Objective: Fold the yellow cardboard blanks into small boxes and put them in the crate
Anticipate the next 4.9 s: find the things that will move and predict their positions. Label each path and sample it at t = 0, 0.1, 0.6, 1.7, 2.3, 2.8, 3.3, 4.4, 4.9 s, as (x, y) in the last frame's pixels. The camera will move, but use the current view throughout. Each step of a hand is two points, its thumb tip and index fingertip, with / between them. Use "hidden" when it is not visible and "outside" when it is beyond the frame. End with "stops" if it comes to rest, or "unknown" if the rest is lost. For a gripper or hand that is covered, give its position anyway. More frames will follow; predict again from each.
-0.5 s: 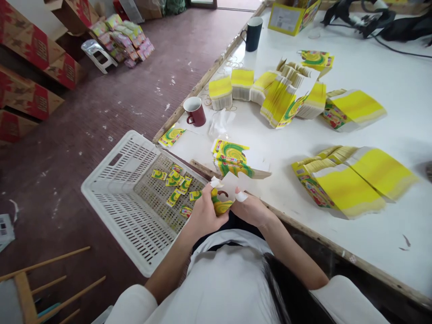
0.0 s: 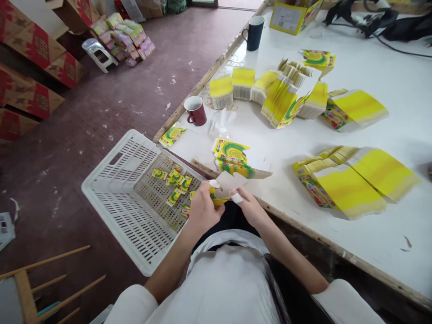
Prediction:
left hand: (219, 200)/(215, 184) (218, 197)/(218, 185) (218, 192)/(211, 181) (224, 205)/(222, 186) (229, 205)/(225, 183) (223, 203)/(220, 183) (221, 203)/(218, 182) (220, 190)/(212, 180) (219, 189)/(212, 180)
right hand: (231, 187)/(219, 186) (224, 188)/(225, 192) (229, 189)/(230, 190) (240, 193)/(226, 189) (223, 201)/(217, 180) (233, 198)/(224, 189) (228, 204)/(223, 196) (232, 190)/(234, 178) (229, 192)/(232, 178)

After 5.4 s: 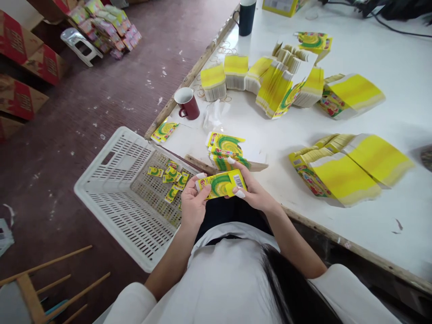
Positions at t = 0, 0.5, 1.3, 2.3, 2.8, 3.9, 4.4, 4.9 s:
yellow cardboard box blank: (221, 184) (220, 181) (166, 185) hidden hidden hidden hidden hidden
yellow cardboard box blank: hidden (227, 146) (229, 153) (200, 182) (211, 195) (224, 191) (214, 191) (220, 189)
left hand: (214, 185)/(205, 177) (210, 183)/(202, 176) (161, 185)/(150, 184) (190, 182)/(198, 179) (224, 212)/(215, 183) (223, 203)/(219, 183) (217, 200)/(209, 180) (223, 199)/(214, 180)
right hand: (228, 186)/(225, 163) (234, 181)/(230, 157) (231, 161)/(233, 154) (213, 192)/(214, 186) (220, 192)/(211, 196) (217, 194)/(208, 177) (221, 194)/(212, 178) (220, 194)/(224, 166)

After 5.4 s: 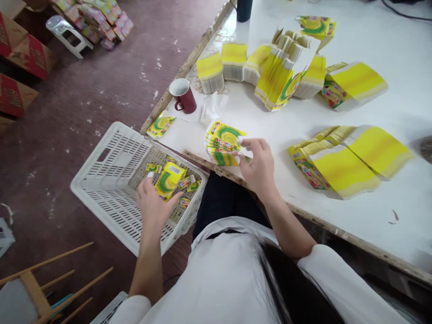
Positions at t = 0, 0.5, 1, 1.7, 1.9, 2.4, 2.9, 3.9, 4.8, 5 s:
yellow cardboard box blank: (228, 139) (222, 142) (193, 182) (209, 184) (213, 190) (219, 188) (219, 192) (214, 187) (192, 184) (169, 178)
left hand: (181, 192)/(157, 175) (219, 197)/(210, 173) (182, 189)/(195, 179) (222, 195)/(208, 176) (223, 201)/(205, 176) (224, 201)/(210, 182) (221, 200)/(213, 176) (220, 198)/(214, 176) (196, 195)/(183, 176) (178, 191)/(158, 176)
right hand: (232, 154)/(232, 145) (234, 159)/(236, 150) (206, 196)/(212, 186) (222, 195)/(215, 197) (226, 184)/(231, 173) (228, 187)/(211, 178) (221, 190)/(208, 176) (220, 196)/(216, 181) (220, 179)/(219, 159) (236, 152)/(238, 145)

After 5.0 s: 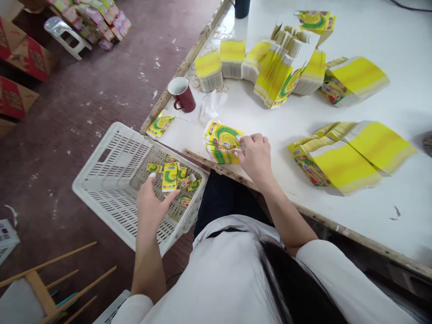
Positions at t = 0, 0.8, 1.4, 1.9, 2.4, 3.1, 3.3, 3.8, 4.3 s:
yellow cardboard box blank: (226, 140) (196, 178) (212, 182) (218, 193) (224, 190) (214, 187) (215, 187) (216, 186) hidden
left hand: (179, 189)/(160, 174) (188, 178)/(206, 171) (224, 199)/(212, 173) (229, 203)/(210, 176) (224, 202)/(221, 182) (219, 199)/(213, 178) (220, 197)/(214, 177) (221, 195)/(216, 175) (181, 187)/(166, 174)
right hand: (237, 149)/(239, 142) (211, 193)/(213, 185) (222, 189)/(213, 194) (223, 176)/(214, 184) (219, 188)/(209, 173) (227, 192)/(215, 191) (227, 192)/(215, 188) (221, 195)/(216, 169) (236, 147)/(238, 142)

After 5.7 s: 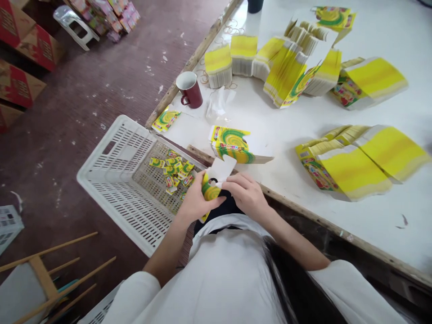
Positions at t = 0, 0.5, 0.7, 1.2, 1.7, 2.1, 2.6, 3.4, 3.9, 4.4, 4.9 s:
yellow cardboard box blank: (214, 183) (220, 193) (220, 188) (226, 190) (227, 185) (220, 188) (222, 188) (191, 180) hidden hidden hidden
yellow cardboard box blank: (234, 141) (234, 141) (234, 141) (234, 141) (234, 141) (234, 141) (234, 141) (234, 141) (225, 144) (205, 178) (212, 194)
left hand: (224, 197)/(212, 172) (227, 204)/(212, 183) (226, 199)/(211, 178) (225, 202)/(223, 180) (224, 197)/(218, 175) (220, 200)/(219, 179) (222, 198)/(220, 178) (196, 190)/(183, 172) (215, 194)/(208, 170) (203, 182)/(213, 173) (216, 211)/(213, 172)
right hand: (226, 188)/(216, 192) (227, 179)/(222, 184) (237, 184)/(216, 179) (228, 185)/(210, 173) (231, 183)/(225, 163) (232, 196)/(223, 190) (230, 198)/(226, 191) (224, 174)/(225, 153) (237, 159)/(240, 151) (219, 192)/(220, 183) (226, 191)/(217, 198)

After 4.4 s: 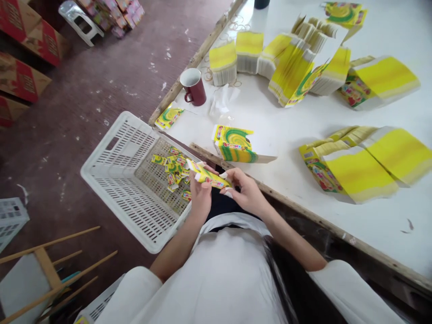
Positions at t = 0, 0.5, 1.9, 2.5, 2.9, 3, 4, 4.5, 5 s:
yellow cardboard box blank: (209, 176) (215, 191) (228, 185) (224, 187) (223, 184) (225, 184) (229, 180) (224, 181) hidden
left hand: (206, 179)/(216, 171) (219, 209)/(216, 170) (229, 199)/(225, 174) (222, 198)/(221, 176) (223, 197)/(220, 175) (222, 195)/(221, 174) (223, 184)/(214, 174) (221, 184)/(212, 176) (172, 177)/(159, 172)
right hand: (221, 190)/(223, 181) (229, 189)/(220, 196) (226, 193)/(219, 169) (232, 195)/(225, 187) (231, 194)/(225, 188) (235, 190)/(228, 187) (237, 180)/(241, 155) (228, 172)/(231, 162) (244, 148)/(249, 143)

